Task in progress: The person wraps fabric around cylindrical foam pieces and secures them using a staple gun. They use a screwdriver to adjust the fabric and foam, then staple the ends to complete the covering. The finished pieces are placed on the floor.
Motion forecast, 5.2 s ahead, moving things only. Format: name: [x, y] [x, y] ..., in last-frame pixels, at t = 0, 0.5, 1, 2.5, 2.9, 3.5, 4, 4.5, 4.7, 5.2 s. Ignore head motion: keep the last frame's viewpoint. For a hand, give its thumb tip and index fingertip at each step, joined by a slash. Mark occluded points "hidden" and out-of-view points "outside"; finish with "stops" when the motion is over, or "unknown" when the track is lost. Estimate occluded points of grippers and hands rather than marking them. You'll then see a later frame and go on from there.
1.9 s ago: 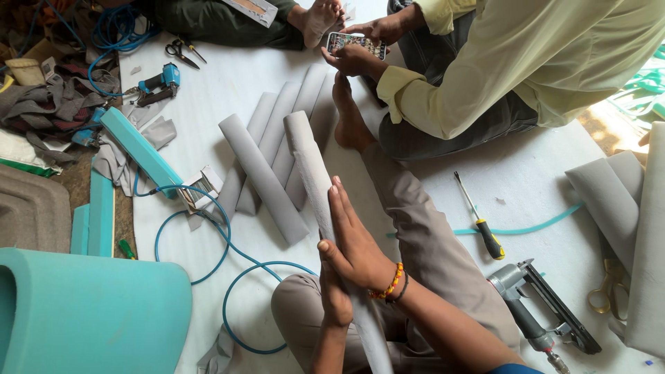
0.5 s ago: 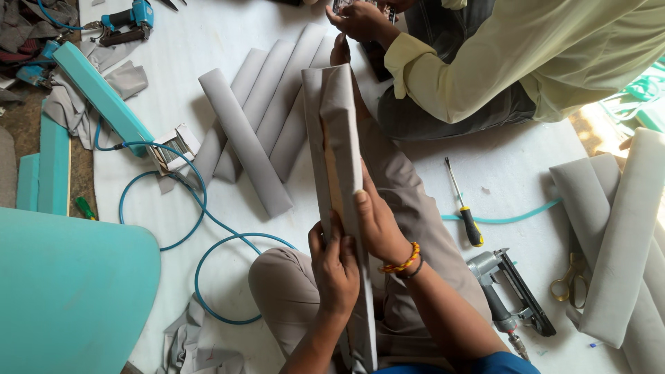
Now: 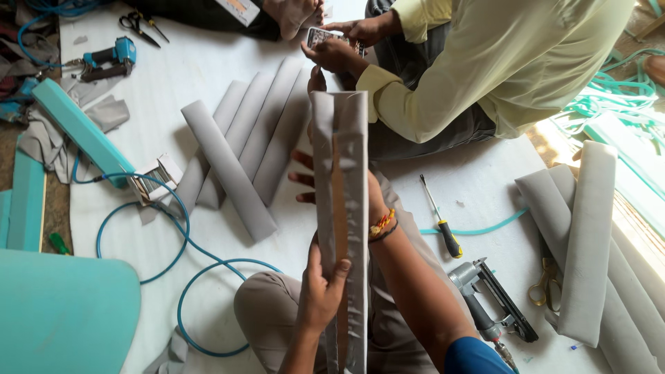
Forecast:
grey fabric-wrapped foam strip: [342, 229] [328, 231] [168, 223] [326, 276] [324, 270] [325, 265] [326, 264] [329, 263] stops
grey and red pneumatic staple gun: [488, 297] [488, 297] [488, 297] [488, 297] [488, 297] [488, 297] [516, 256] [346, 288] [331, 290] [334, 283]
left hand: [348, 261]/[328, 227] [337, 258]/[311, 236] [236, 260]/[230, 236] [319, 315]/[317, 292] [339, 321]/[324, 294] [344, 325]/[333, 292] [348, 325]/[334, 291] [350, 322]/[339, 290] stops
right hand: [349, 153]/[313, 140] [350, 156]/[319, 171] [313, 287]/[308, 244] [315, 245]/[324, 235] [310, 253]/[323, 239] [493, 267]/[503, 259] [526, 276]/[528, 265] [379, 294]/[367, 280] [363, 295]/[360, 287] [366, 292]/[356, 278]

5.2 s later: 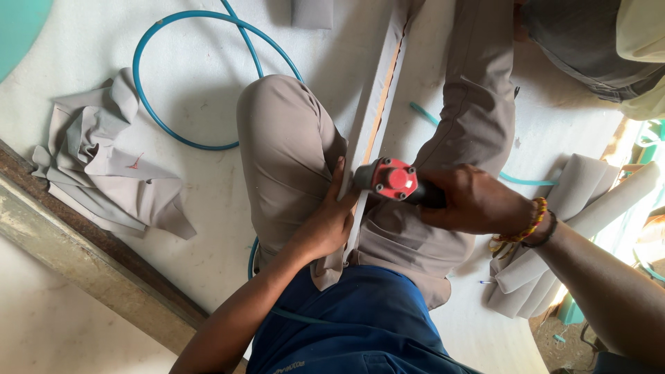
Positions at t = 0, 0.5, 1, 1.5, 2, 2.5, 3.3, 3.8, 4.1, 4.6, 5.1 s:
grey fabric-wrapped foam strip: [370, 127] [372, 127] [373, 132] [372, 135] [374, 138] [374, 139] [376, 141] [381, 143] [379, 141] [391, 143] [383, 149]
grey and red pneumatic staple gun: [397, 182] [398, 196] [406, 184] [401, 196] [388, 218] [390, 217] [406, 218] [387, 238] [465, 231] [474, 241] [460, 263]
left hand: [349, 210]/[364, 175] [349, 202]/[340, 160] [350, 238]/[340, 182] [344, 239]/[342, 187] [347, 233]/[347, 186] [343, 239]/[349, 186] [349, 250]/[337, 196] [344, 244]/[344, 194] [347, 245]/[338, 193] [368, 258]/[351, 191] [354, 254]/[328, 187]
right hand: [422, 214]/[412, 187] [414, 230]/[408, 203] [420, 224]/[419, 199] [419, 229]/[415, 207] [417, 248]/[397, 217] [420, 247]/[418, 230] [425, 254]/[429, 237] [404, 266]/[408, 254] [470, 266]/[477, 226] [455, 263]/[469, 258] [456, 230]/[454, 215]

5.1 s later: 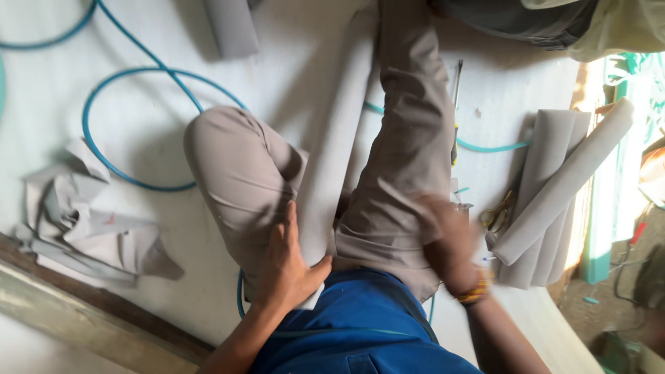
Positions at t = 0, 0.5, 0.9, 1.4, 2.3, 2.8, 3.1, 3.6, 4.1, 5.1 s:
grey fabric-wrapped foam strip: [332, 156] [311, 161] [315, 157] [336, 166] [334, 139] [352, 160] [350, 168] [386, 164] [407, 95] [390, 28]
left hand: [327, 259]/[287, 201] [309, 264]/[268, 208] [321, 264]/[295, 207] [368, 221]/[349, 179] [333, 181]/[364, 172] [404, 254]/[417, 202] [402, 255]/[420, 230] [345, 232]/[328, 205] [372, 58]/outside [384, 24]/outside
right hand: [422, 216]/[416, 202] [318, 138]/[306, 119] [342, 30]/[332, 19] [361, 48]/[335, 50] [365, 58]/[342, 63] [354, 74]/[333, 76] [343, 86]/[324, 84] [349, 97]/[335, 98] [470, 167]/[491, 137] [486, 49]/outside

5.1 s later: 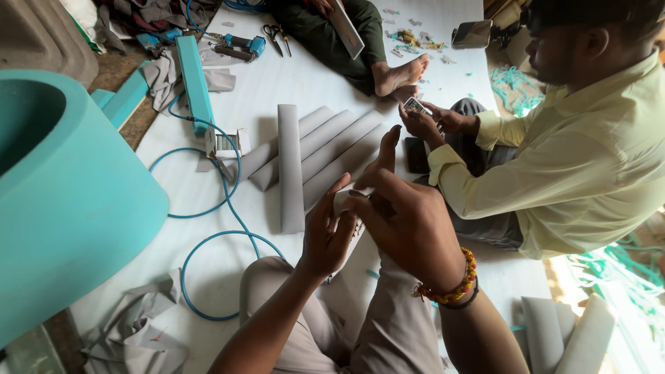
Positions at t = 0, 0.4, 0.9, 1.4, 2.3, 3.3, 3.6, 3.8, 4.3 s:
grey fabric-wrapped foam strip: [347, 208] [345, 196] [348, 193] [362, 195] [364, 194] [353, 203] [357, 202] [356, 204] [349, 218]
left hand: [353, 211]/[347, 178] [353, 206]/[343, 174] [343, 203]/[336, 173] [344, 200]/[339, 172] [348, 203]/[344, 171] [349, 207]/[338, 181] [348, 213]/[338, 188] [346, 212]/[338, 191] [331, 212]/[331, 206]
right hand: [356, 205]/[366, 189] [356, 195]/[359, 181] [364, 199]/[370, 195] [365, 216]/[373, 213] [375, 215]/[370, 224] [354, 222]/[351, 234] [354, 225]/[361, 240] [354, 224]/[358, 238] [480, 350]/[488, 361]

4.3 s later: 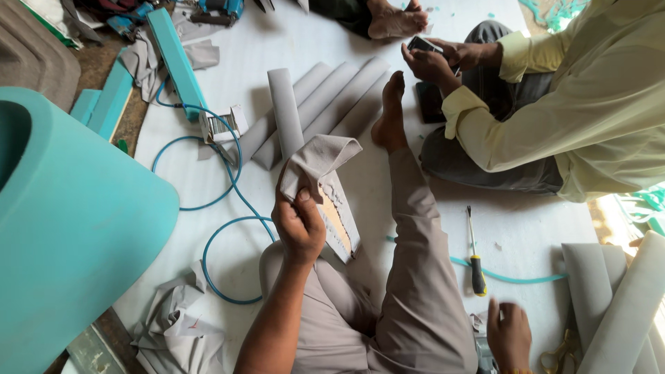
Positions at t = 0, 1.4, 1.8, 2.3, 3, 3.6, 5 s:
grey fabric-wrapped foam strip: [324, 192] [353, 215] [355, 217] [345, 212] [335, 205] [336, 189] [348, 182]
grey and red pneumatic staple gun: [484, 351] [484, 351] [484, 351] [484, 351] [484, 351] [484, 351] [425, 226]
left hand: [304, 189]/[304, 183] [350, 243]/[333, 183] [346, 246]/[351, 182] [344, 241]/[342, 175] [331, 204]/[320, 172] [327, 177]/[325, 147] [355, 189]/[348, 150]
right hand: [490, 299]/[501, 308] [374, 216]/[360, 221] [369, 222]/[354, 215] [356, 218]/[344, 219] [364, 226]/[361, 232] [392, 107]/[401, 71] [432, 274]/[432, 249]

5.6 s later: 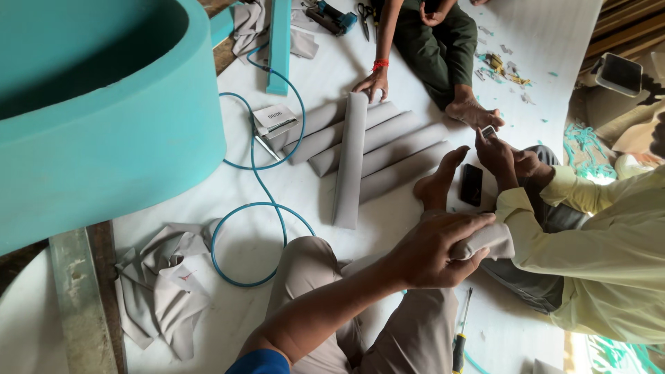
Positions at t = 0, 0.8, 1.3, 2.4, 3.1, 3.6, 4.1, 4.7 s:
grey fabric-wrapped foam strip: [480, 244] [439, 302] [449, 307] [459, 319] [464, 340] [475, 349] [468, 350] [450, 340]
left hand: [486, 256]/[495, 214] [443, 316]/[440, 271] [481, 366]/[476, 331] outside outside outside outside outside
right hand: [448, 324]/[452, 312] [475, 363]/[471, 351] [520, 355]/[497, 312] outside outside outside outside [456, 368]/outside

